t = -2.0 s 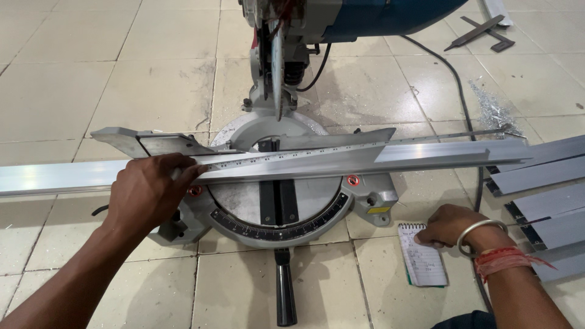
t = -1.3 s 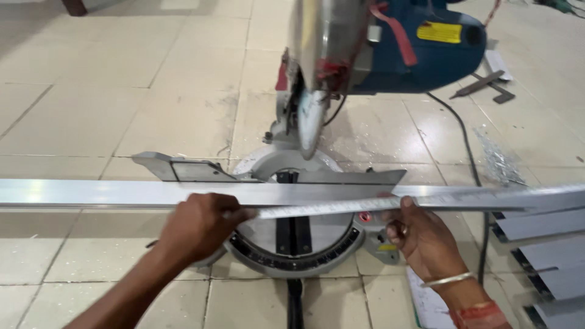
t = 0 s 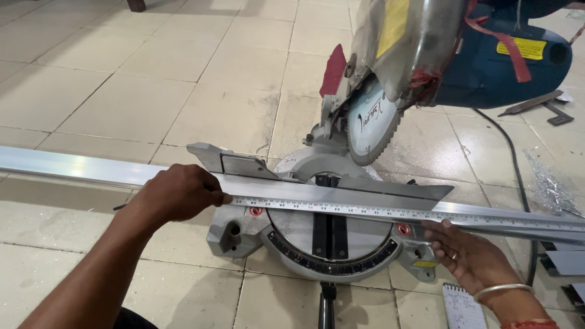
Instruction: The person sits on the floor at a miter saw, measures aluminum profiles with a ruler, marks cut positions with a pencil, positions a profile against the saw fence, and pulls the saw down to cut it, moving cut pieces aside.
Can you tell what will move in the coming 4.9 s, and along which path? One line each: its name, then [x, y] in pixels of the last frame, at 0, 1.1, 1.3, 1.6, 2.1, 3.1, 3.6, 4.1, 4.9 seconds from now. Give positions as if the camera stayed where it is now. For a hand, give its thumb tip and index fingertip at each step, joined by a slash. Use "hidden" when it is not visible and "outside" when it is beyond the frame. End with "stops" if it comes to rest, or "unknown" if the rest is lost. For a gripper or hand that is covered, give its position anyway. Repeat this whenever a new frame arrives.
tape measure with white case: [329, 208] [304, 190] [299, 192] [294, 193] [326, 208] [342, 211] [328, 207] stops
short pencil: hidden hidden hidden hidden hidden hidden [363, 307] [394, 206] [409, 210]
left hand: [228, 199]/[215, 200] [219, 181]/[209, 178] [219, 185]/[210, 182] [218, 186]/[211, 181] [241, 198]/[235, 190] [248, 199]/[242, 190] [246, 192]/[245, 188] [243, 192]/[242, 192] [250, 191]/[247, 195]
right hand: [447, 226]/[430, 229] [377, 228]/[388, 192] [337, 227]/[334, 184] [320, 218]/[318, 187] [431, 242]/[426, 215] outside [369, 309]/[368, 303] [387, 208]/[389, 206] [395, 214]/[392, 208]

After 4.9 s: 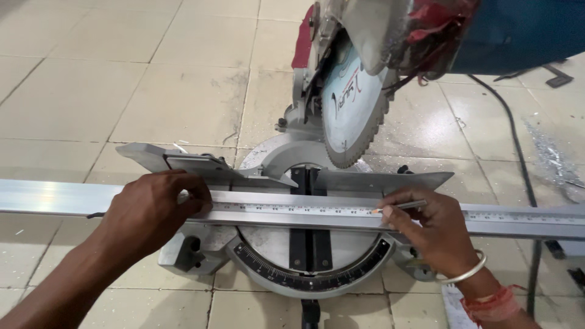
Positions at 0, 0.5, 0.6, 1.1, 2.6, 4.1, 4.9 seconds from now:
tape measure with white case: [306, 210] [293, 209] [294, 210] [290, 209] [291, 210] [293, 210] [312, 212]
short pencil: [401, 207] [367, 212] [367, 213] [363, 214] [363, 213] [379, 207] [429, 207]
right hand: [385, 213]/[382, 204] [353, 218]/[351, 210] [353, 218]/[351, 209] [349, 220]/[348, 211] [348, 218]/[349, 211] [368, 212]/[363, 205] [408, 218]/[408, 201]

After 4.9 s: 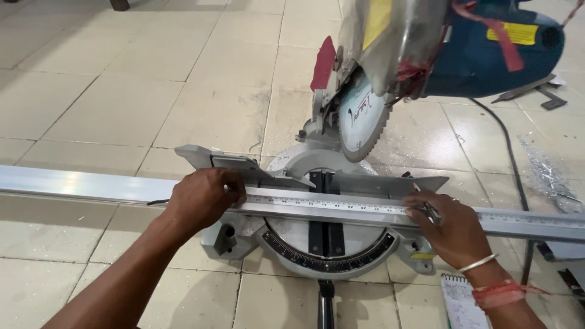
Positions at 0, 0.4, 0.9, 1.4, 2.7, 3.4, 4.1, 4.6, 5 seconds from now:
tape measure with white case: [329, 205] [332, 207] [325, 282] [301, 300] hidden hidden [224, 308] stops
long silver aluminum profile: [297, 207] [297, 207] [297, 207] [297, 207] [325, 206] [320, 206] [322, 207] [329, 207] [329, 206]
short pencil: [427, 204] [430, 205] hidden hidden [523, 224] [509, 221] [545, 222] [539, 222] [534, 220]
left hand: [235, 193]/[237, 196] [238, 195]/[239, 196] [286, 271]/[276, 272] [272, 290]/[259, 290] [283, 216]/[285, 183] [281, 217]/[281, 185] [280, 215]/[281, 185] [279, 215]/[280, 183] [253, 212]/[256, 180]
right hand: [410, 212]/[410, 199] [413, 213]/[412, 200] [358, 295]/[355, 274] [448, 235]/[434, 233] [506, 219]/[504, 216] [498, 219]/[494, 219] [529, 219]/[529, 217] [527, 220]/[524, 215] [519, 217]/[517, 212]

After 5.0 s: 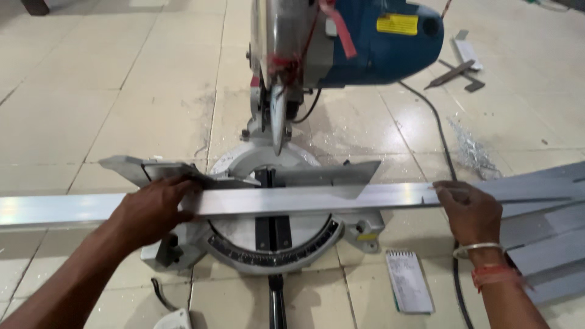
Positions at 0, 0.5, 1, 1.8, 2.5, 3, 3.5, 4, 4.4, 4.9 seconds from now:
long silver aluminum profile: [272, 201] [269, 201] [272, 201] [271, 202] [268, 201] [254, 200] [256, 201] [253, 201] [256, 202] [261, 192]
short pencil: [452, 190] [435, 191] [433, 196] [440, 195] [451, 181] [430, 189] hidden hidden hidden hidden
left hand: [195, 218]/[196, 184] [195, 218]/[197, 185] [195, 219]/[197, 187] [195, 218]/[197, 188] [193, 218]/[196, 186] [187, 220]/[188, 186] [186, 217]/[190, 187] [182, 217]/[193, 188] [185, 221]/[202, 182] [187, 209]/[188, 155]
right hand: [441, 189]/[440, 185] [426, 190]/[425, 185] [421, 193]/[422, 189] [425, 194]/[427, 193] [440, 182]/[435, 173] [415, 203]/[409, 197] [367, 292]/[366, 288] [342, 259]/[344, 244] [341, 212]/[357, 186] [339, 204]/[366, 156]

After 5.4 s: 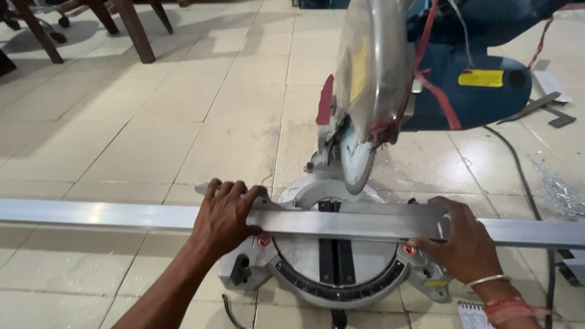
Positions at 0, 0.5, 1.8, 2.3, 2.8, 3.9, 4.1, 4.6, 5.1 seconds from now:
long silver aluminum profile: [324, 224] [326, 224] [313, 224] [324, 230] [407, 237] [428, 238] [426, 238] stops
blue miter saw head: [419, 78] [419, 78] [419, 78] [426, 108] [452, 177] [457, 181] stops
left hand: [261, 234]/[263, 188] [210, 235]/[198, 197] [217, 232]/[212, 203] [217, 232]/[211, 210] [217, 227]/[210, 210] [224, 228]/[215, 203] [222, 229]/[218, 207] [220, 227]/[214, 203] [221, 228]/[214, 203]
right hand: [408, 241]/[434, 202] [409, 242]/[447, 193] [470, 163]/[497, 118] [510, 10]/outside [525, 188]/[524, 176] [513, 214]/[515, 186] [522, 215]/[517, 186] [521, 212]/[517, 186] [524, 210]/[519, 184]

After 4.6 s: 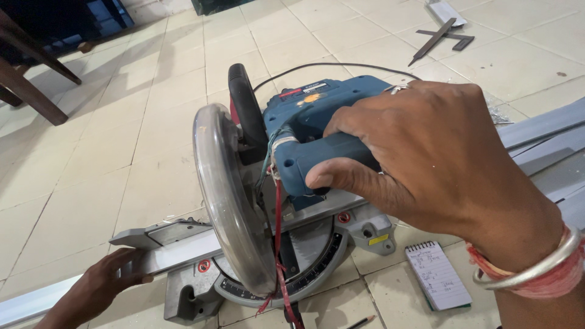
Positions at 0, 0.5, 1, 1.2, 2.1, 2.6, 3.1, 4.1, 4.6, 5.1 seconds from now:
long silver aluminum profile: [297, 218] [297, 218] [297, 219] [296, 219] [297, 217] [296, 218] [306, 220] [316, 224] stops
blue miter saw head: [283, 158] [283, 158] [283, 157] [283, 156] [281, 159] [282, 158] [272, 138] [277, 156] [278, 160] [279, 163]
left hand: [154, 271]/[144, 248] [156, 271]/[145, 248] [154, 273]/[144, 251] [156, 272]/[142, 251] [186, 262]/[181, 239] [221, 250]/[220, 231] stops
right hand: [310, 176]/[346, 140] [311, 173]/[345, 139] [315, 168]/[348, 142] [316, 166]/[347, 141] [301, 201]/[353, 144] [297, 199]/[348, 157] [287, 151]/[345, 125] [295, 191]/[362, 156] [299, 213]/[365, 173] [301, 218]/[368, 178]

